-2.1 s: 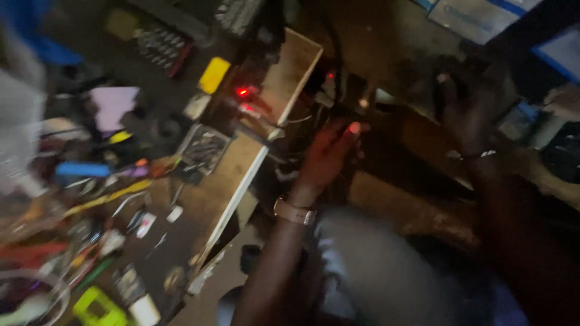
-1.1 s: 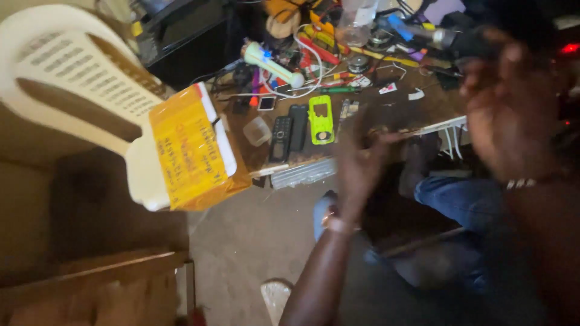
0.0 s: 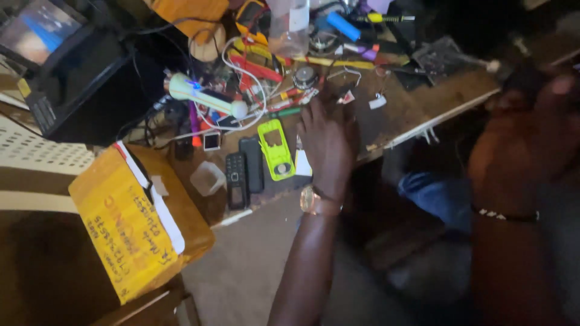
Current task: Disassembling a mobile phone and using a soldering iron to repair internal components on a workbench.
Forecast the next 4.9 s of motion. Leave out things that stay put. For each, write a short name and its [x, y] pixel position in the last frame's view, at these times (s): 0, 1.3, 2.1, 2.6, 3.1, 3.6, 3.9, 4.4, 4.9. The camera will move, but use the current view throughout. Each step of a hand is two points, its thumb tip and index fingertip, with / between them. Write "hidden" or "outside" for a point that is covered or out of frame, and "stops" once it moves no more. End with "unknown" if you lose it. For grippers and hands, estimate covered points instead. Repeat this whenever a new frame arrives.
black-handled soldering iron: [524, 79] [548, 66] [426, 95] [426, 94] [422, 106] [419, 106] stops
left hand: [350, 114]/[332, 92] [353, 116]/[336, 109] [311, 167]/[287, 165] [311, 168]/[292, 161] [305, 174]/[284, 163] stops
right hand: [557, 82]/[560, 70] outside/[562, 64] [435, 87]/[437, 89] [438, 88]/[441, 91] [431, 95]/[438, 99] [428, 94]/[434, 101] [426, 96]/[429, 102] stops

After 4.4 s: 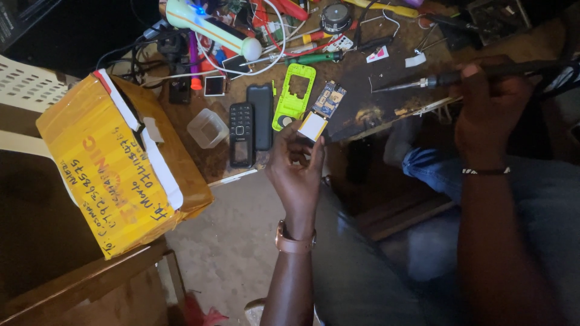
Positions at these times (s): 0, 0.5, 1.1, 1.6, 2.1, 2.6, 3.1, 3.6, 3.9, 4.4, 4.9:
black-handled soldering iron: [454, 78] [454, 80] [453, 78] [453, 81] [417, 99] [403, 109] [399, 108] stops
right hand: [467, 68]/[469, 75] [467, 71]/[470, 74] [466, 68]/[468, 75] [469, 69]/[470, 78] [435, 90]/[423, 91] [413, 102]/[403, 100] [408, 103]/[396, 103] stops

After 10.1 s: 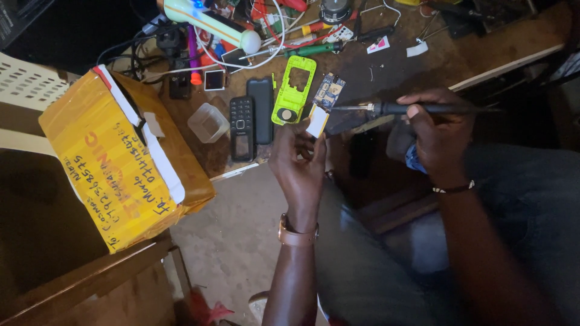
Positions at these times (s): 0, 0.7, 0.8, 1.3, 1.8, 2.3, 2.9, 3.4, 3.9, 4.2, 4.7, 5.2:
black-handled soldering iron: [404, 109] [407, 106] [405, 106] [406, 106] [403, 107] [403, 106] [400, 106] [399, 106] [397, 106] [396, 106] [402, 104] [491, 73]
white-backed phone screen: [317, 121] [287, 113] [282, 112] [290, 113] stops
left hand: [321, 136]/[312, 126] [298, 129]/[274, 117] [293, 127]/[270, 117] [297, 127]/[277, 118] stops
right hand: [409, 104]/[405, 101] [415, 101]/[408, 99] [414, 102]/[407, 99] [412, 102]/[406, 100] [409, 102]/[404, 100] [411, 101]/[403, 99] [406, 99]/[399, 99] [405, 101]/[398, 98] [405, 102]/[397, 97] [403, 102]/[396, 98] [413, 102]/[404, 97] [533, 76]/[530, 83]

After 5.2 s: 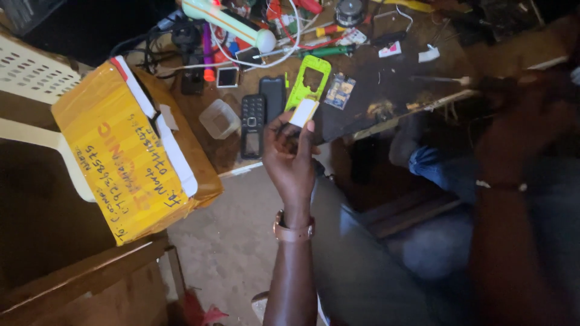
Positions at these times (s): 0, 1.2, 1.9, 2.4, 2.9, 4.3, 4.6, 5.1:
black-handled soldering iron: [498, 85] [409, 108] [411, 108] [500, 86] [414, 111] [411, 111] [417, 108] [412, 109]
right hand: [539, 90]/[536, 96] [419, 104]/[409, 101] [420, 103]/[411, 102] [512, 102]/[510, 84] [434, 103]/[418, 99] [423, 105]/[413, 104] [429, 103]/[420, 103] [421, 103]/[413, 102]

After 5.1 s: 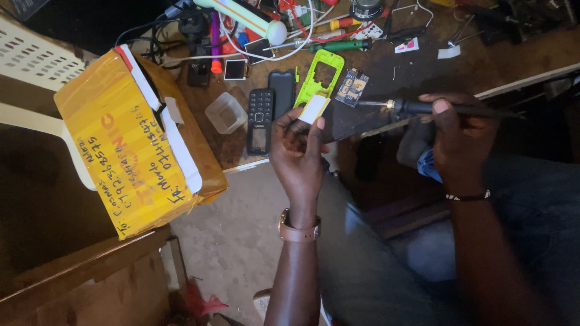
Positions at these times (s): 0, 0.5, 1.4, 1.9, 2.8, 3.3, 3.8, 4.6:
black-handled soldering iron: [426, 108] [425, 109] [425, 109] [432, 106] [427, 106] [431, 106] [433, 106] [441, 104]
right hand: [437, 102]/[427, 100] [438, 102]/[428, 103] [438, 103]/[427, 103] [445, 100]/[433, 100] [439, 100]/[428, 99] [442, 100]/[432, 102] [445, 99]/[433, 100] [453, 99]/[446, 98]

